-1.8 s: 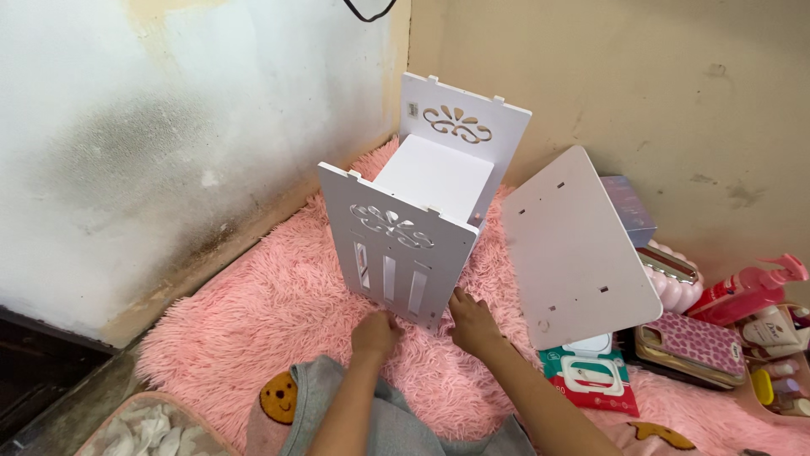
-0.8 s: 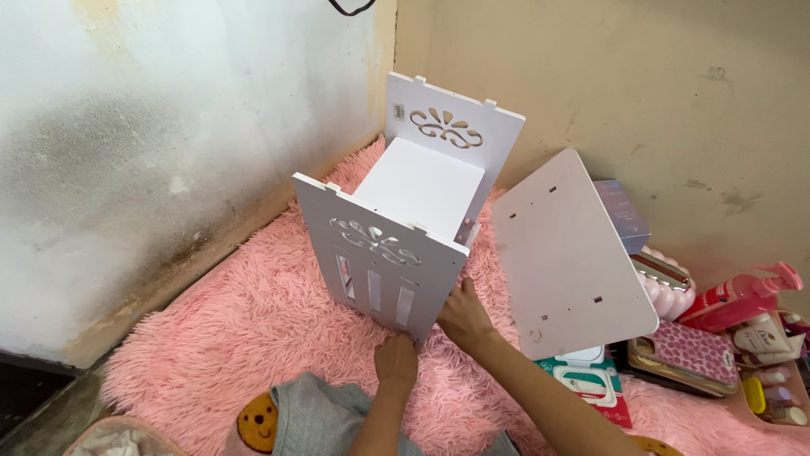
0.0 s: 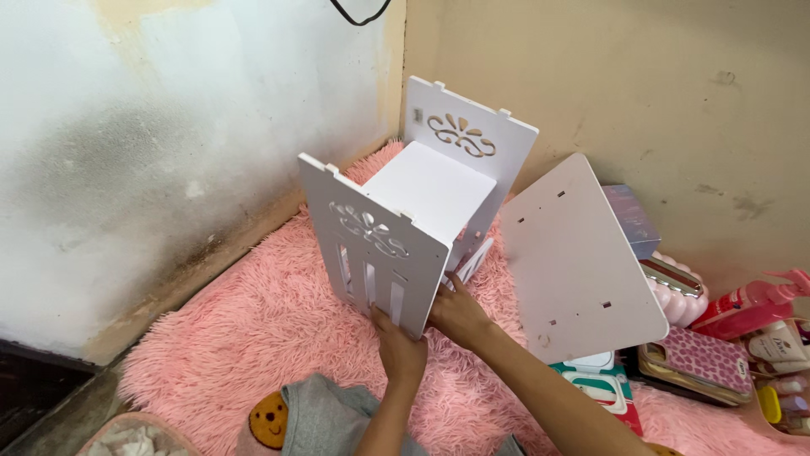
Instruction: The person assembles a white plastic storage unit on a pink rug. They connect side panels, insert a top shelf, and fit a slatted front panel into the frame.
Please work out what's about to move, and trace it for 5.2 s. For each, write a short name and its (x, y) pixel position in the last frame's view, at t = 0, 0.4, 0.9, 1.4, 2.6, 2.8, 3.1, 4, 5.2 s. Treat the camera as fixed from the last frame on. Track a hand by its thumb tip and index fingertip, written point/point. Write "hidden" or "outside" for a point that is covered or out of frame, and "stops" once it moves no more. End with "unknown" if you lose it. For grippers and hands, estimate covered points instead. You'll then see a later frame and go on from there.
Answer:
white plastic storage unit frame: (415, 213) (439, 212) (436, 215) (439, 215) (430, 215) (430, 214) (429, 215) (430, 214) (440, 213)
white slatted front panel: (468, 269) (455, 291) (451, 289) (452, 290) (447, 296) (453, 309) (450, 304) (444, 308) (453, 294)
left hand: (422, 334)/(371, 304) (399, 325)/(358, 274) (381, 331)/(358, 280) (395, 335)/(354, 282) (388, 337)/(352, 281) (387, 337)/(353, 281) (387, 337)/(352, 280) (388, 339)/(372, 322) (388, 325)/(362, 293)
right hand: (426, 325)/(427, 312) (400, 317)/(403, 308) (404, 315)/(401, 309) (408, 313)/(403, 310) (403, 312)/(392, 305) (405, 318)/(394, 310) (405, 317)/(390, 308) (425, 312)/(416, 304) (421, 309)/(403, 297)

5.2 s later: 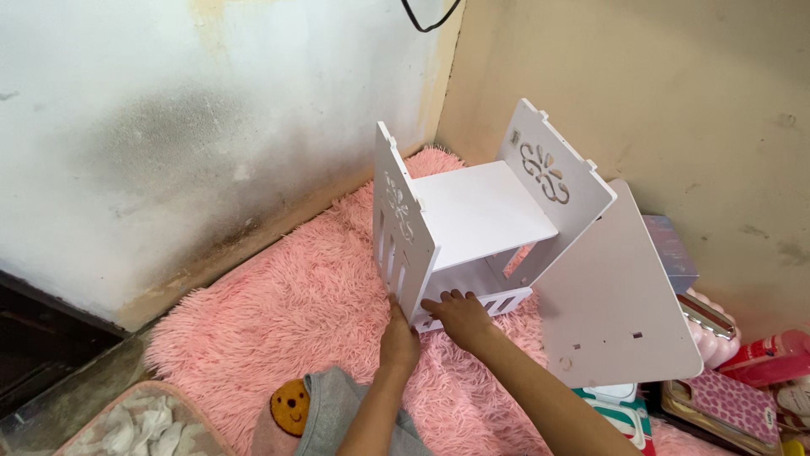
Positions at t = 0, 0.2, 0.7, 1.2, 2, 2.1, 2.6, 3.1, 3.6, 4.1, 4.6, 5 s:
white plastic storage unit frame: (473, 225) (477, 223) (479, 221) (481, 219) (478, 225) (477, 224) (460, 226) (456, 224) (450, 225) (444, 223) stops
white slatted front panel: (478, 308) (476, 306) (477, 300) (479, 305) (465, 309) (467, 306) (466, 309) (453, 307) (443, 309) (438, 307) stops
left hand: (409, 330)/(387, 295) (411, 333)/(391, 303) (412, 327)/(406, 322) (407, 328)/(407, 322) (434, 328)/(392, 310) (440, 325)/(388, 308) (432, 323)/(393, 301) (409, 313)/(382, 289) (423, 343)/(408, 341) (483, 299)/(485, 287) (486, 296)/(480, 292) (483, 296)/(481, 293)
right hand: (445, 318)/(428, 304) (444, 314)/(429, 301) (442, 319)/(429, 318) (435, 318)/(427, 316) (490, 298)/(486, 272) (513, 294)/(518, 272) (519, 294)/(526, 275) (522, 303)/(526, 279) (511, 309)/(519, 283) (520, 314)/(516, 290) (515, 310)/(516, 298) (519, 307)/(517, 299)

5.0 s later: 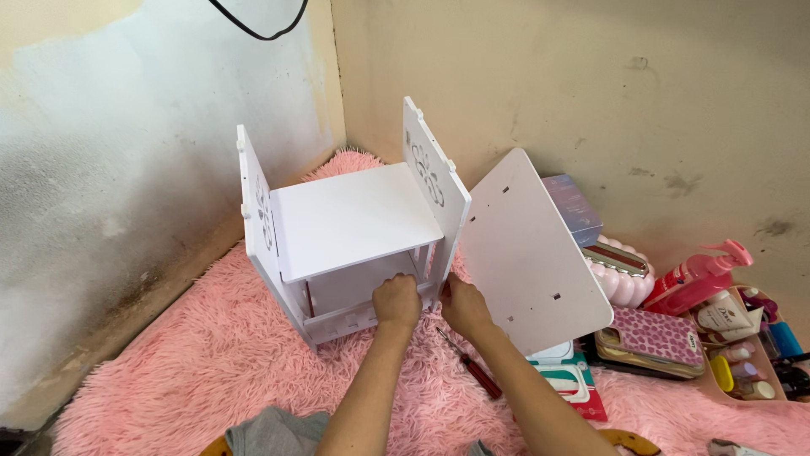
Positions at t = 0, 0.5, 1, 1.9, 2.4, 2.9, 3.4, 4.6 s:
left hand: (412, 294)/(410, 291) (416, 295)/(410, 293) (419, 293)/(410, 288) (419, 293)/(410, 286) (420, 294)/(410, 286) (419, 293)/(410, 283) (421, 291)/(411, 285) (453, 283)/(426, 293)
right hand: (448, 296)/(446, 289) (444, 296)/(444, 289) (433, 309)/(444, 289) (421, 305)/(436, 304) (419, 305)/(433, 306) (419, 299)/(436, 302) (421, 294)/(436, 290) (429, 301)/(440, 295)

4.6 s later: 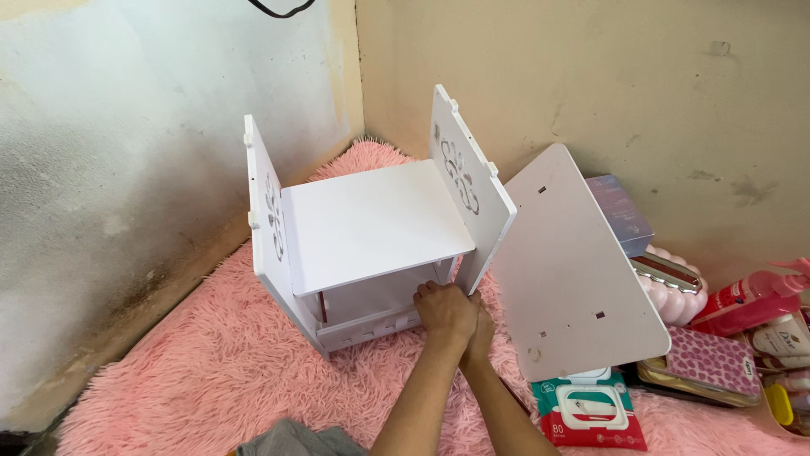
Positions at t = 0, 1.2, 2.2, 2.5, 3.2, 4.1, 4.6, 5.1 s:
white plastic storage unit frame: (377, 237) (382, 234) (418, 218) (414, 223) (425, 216) (437, 222) (452, 232) (449, 220)
white slatted front panel: (386, 324) (391, 326) (457, 279) (451, 277) hidden hidden hidden hidden
left hand: (480, 294)/(449, 303) (348, 351)/(302, 320) (451, 371)/(384, 331) (383, 358)/(364, 331) (370, 322)/(372, 311) (378, 329)/(393, 325) (427, 359)/(438, 351) (349, 331)/(349, 341)
right hand: (451, 310)/(463, 305) (447, 316)/(467, 288) (487, 254)/(496, 225) (486, 259)/(490, 228) (476, 245)/(484, 226) (459, 284)/(459, 278) (505, 265)/(500, 257) (513, 325)/(510, 322)

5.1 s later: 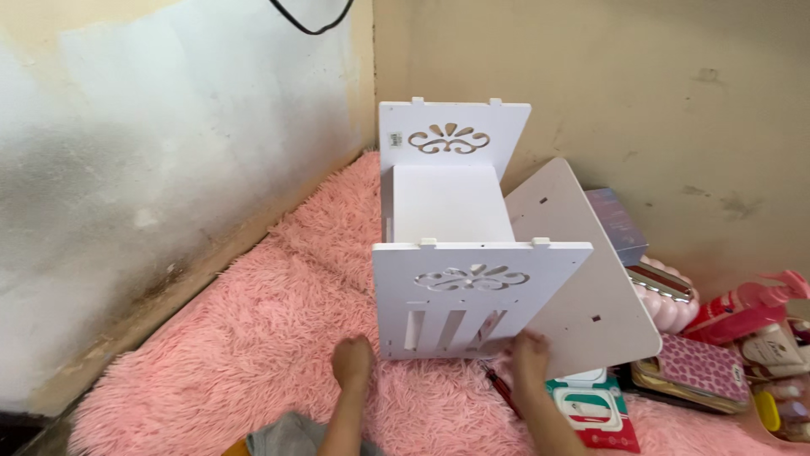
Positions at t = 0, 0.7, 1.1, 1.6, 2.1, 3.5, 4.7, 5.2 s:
white plastic storage unit frame: (458, 231) (456, 241) (458, 241) (453, 240) (436, 234) (416, 226) (424, 232) (470, 227)
left hand: (358, 337)/(358, 348) (383, 335)/(389, 332) (385, 337)/(390, 335) (407, 364)/(383, 343) (394, 351)/(369, 347) (363, 334)/(374, 328) (368, 339)/(374, 330) (396, 336)/(393, 327)
right hand: (520, 334)/(517, 332) (491, 321)/(485, 322) (480, 324)/(474, 325) (477, 327)/(473, 326) (458, 326)/(459, 320) (444, 296)/(456, 282) (444, 253)/(451, 239) (428, 253)/(434, 237)

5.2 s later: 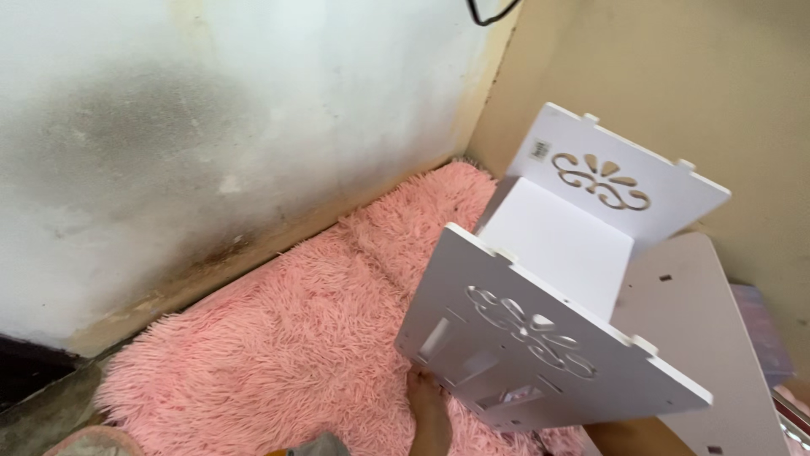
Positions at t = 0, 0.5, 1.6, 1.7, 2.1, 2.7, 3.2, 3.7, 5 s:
white plastic storage unit frame: (547, 279) (542, 259) (555, 251) (555, 250) (552, 252) (551, 252) (559, 249) (537, 249) (506, 292)
left hand: (430, 370)/(428, 359) (409, 344)/(412, 332) (409, 333)/(415, 325) (408, 330)/(414, 325) (410, 332)/(414, 324) (418, 336)/(416, 324) (440, 360)/(441, 351) (427, 352)/(438, 345) (410, 324)/(413, 319)
right hand: (497, 296)/(507, 280) (491, 298)/(501, 282) (494, 294)/(505, 276) (495, 293)/(505, 275) (495, 292)/(507, 274) (495, 291)/(507, 272) (494, 291)/(507, 271) (485, 290)/(497, 268) (594, 386)/(599, 392)

